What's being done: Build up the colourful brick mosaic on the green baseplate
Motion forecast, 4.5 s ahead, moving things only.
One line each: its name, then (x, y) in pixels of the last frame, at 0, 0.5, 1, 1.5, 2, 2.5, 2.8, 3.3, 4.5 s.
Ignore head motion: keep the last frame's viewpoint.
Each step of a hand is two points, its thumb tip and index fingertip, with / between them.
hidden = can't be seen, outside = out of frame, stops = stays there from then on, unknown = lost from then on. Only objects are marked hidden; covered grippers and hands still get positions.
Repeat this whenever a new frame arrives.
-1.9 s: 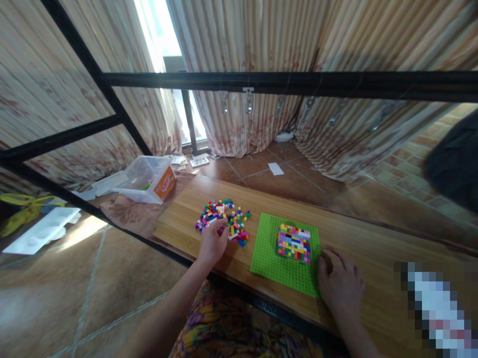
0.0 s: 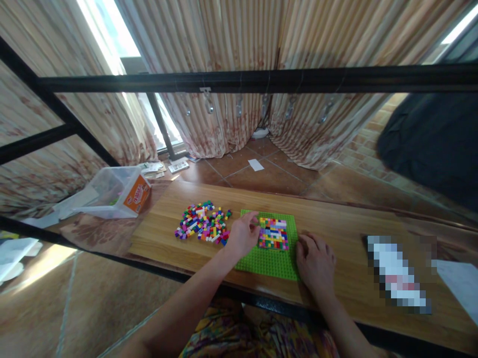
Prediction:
small dark blue brick: (224, 243) (224, 243) (224, 243) (224, 243) (223, 243) (232, 244) (268, 240) (270, 223) (267, 222)
left hand: (256, 227)/(260, 214) (264, 221)/(265, 220) (265, 222)/(266, 220) (200, 235)/(203, 229) (177, 234)/(184, 231) (183, 235)/(187, 230) stops
right hand: (300, 244)/(300, 238) (300, 245)/(300, 238) (300, 245)/(300, 238) (258, 252)/(256, 248) (226, 245)/(226, 241) (235, 246)/(232, 241) (271, 245)/(269, 241) (275, 226)/(271, 226) (269, 219)/(267, 221)

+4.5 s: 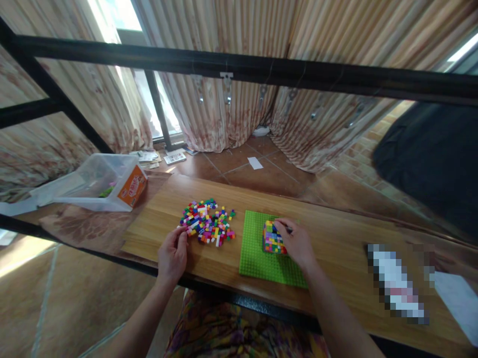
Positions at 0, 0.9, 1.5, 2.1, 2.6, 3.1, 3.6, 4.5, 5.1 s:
small magenta brick: (232, 236) (232, 236) (231, 237) (224, 248) (226, 269) (217, 258) (237, 258) (277, 230) hidden
left hand: (186, 233)/(187, 229) (187, 234)/(190, 230) (188, 235)/(190, 231) (220, 251)/(222, 248) (226, 270)/(225, 275) (217, 255)/(217, 255) (227, 258)/(227, 259) (228, 261)/(230, 264) (224, 258)/(225, 259)
right hand: (276, 223)/(273, 224) (276, 226)/(273, 220) (232, 239)/(229, 238) (228, 251)/(221, 250) (228, 267)/(225, 275) (231, 240)/(228, 235) (243, 259)/(237, 256) (277, 231)/(280, 224) (274, 230)/(278, 222)

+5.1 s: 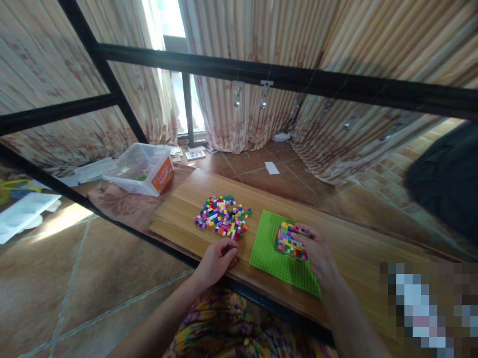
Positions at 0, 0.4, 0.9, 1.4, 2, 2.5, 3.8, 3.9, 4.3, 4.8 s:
long white brick: (234, 234) (234, 234) (234, 234) (229, 236) (255, 234) (306, 237) (300, 228) (301, 230) (301, 231) hidden
left hand: (239, 250)/(239, 251) (236, 248)/(237, 250) (220, 239)/(224, 238) stops
right hand: (290, 232)/(294, 226) (290, 232)/(293, 226) (291, 233)/(296, 228) (232, 238)/(236, 237) (259, 237)/(257, 239) (309, 238)/(305, 238) (299, 228)/(298, 227) (299, 228)/(298, 228) (300, 229)/(297, 229) (327, 233)/(319, 232)

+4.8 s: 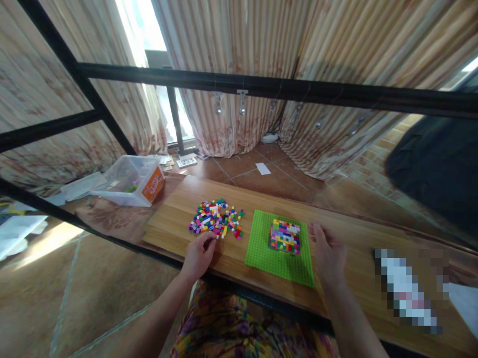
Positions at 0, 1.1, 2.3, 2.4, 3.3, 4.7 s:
left hand: (216, 241)/(218, 241) (230, 244)/(231, 252) (239, 249)/(238, 254) (239, 249)/(238, 254) (239, 249)/(238, 256) (241, 255)/(239, 257)
right hand: (315, 225)/(308, 226) (235, 248)/(230, 246) (300, 230)/(298, 229) (301, 230)/(297, 229) (302, 232)/(298, 231) (278, 252)/(273, 247)

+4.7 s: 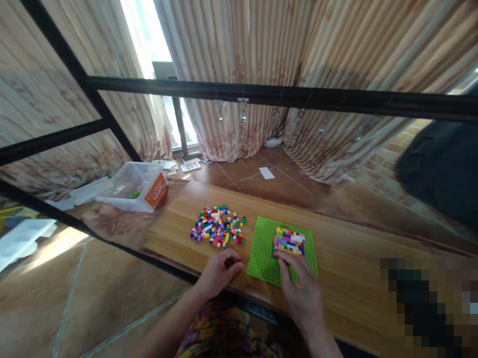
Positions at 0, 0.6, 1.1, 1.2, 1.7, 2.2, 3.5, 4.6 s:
small red brick: hidden (235, 242) (235, 244) (235, 246) (236, 255) (299, 244) (296, 241) hidden
left hand: (242, 265)/(241, 266) (231, 254)/(235, 253) (232, 250)/(236, 246) (235, 250)/(238, 250) (237, 254)/(236, 264) (244, 255)/(242, 263) (246, 261)/(246, 267) (246, 262)/(247, 269)
right hand: (281, 263)/(276, 257) (240, 245)/(236, 242) (239, 245)/(236, 247) (238, 249)/(234, 251) (240, 258)/(234, 260) (302, 248)/(298, 245) (297, 240)/(299, 242) (294, 238)/(294, 239)

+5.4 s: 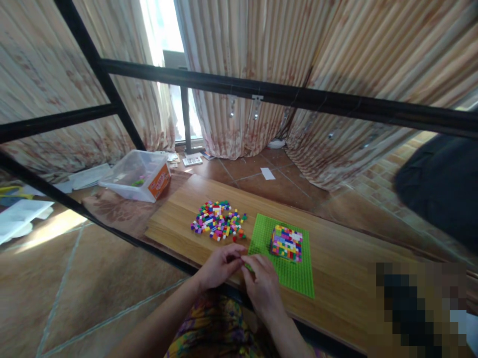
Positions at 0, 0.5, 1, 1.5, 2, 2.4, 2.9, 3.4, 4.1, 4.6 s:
small pink brick: (243, 259) (265, 255) (295, 242) (293, 240) (292, 236) hidden hidden hidden hidden hidden
left hand: (246, 262)/(248, 252) (245, 264)/(249, 256) (246, 265)/(249, 257) (246, 265)/(249, 257) (246, 264)/(249, 259) (245, 265)/(249, 258) (245, 265)/(249, 259) (236, 262)/(240, 259) (195, 216)/(191, 206) (214, 214)/(213, 205)
right hand: (246, 265)/(239, 260) (268, 256)/(263, 254) (298, 246)/(295, 241) (296, 242)/(292, 241) (294, 241)/(292, 240) (299, 234)/(304, 230) (295, 234)/(295, 232) (294, 241)/(295, 238) (246, 240)/(242, 236) (242, 242)/(242, 246)

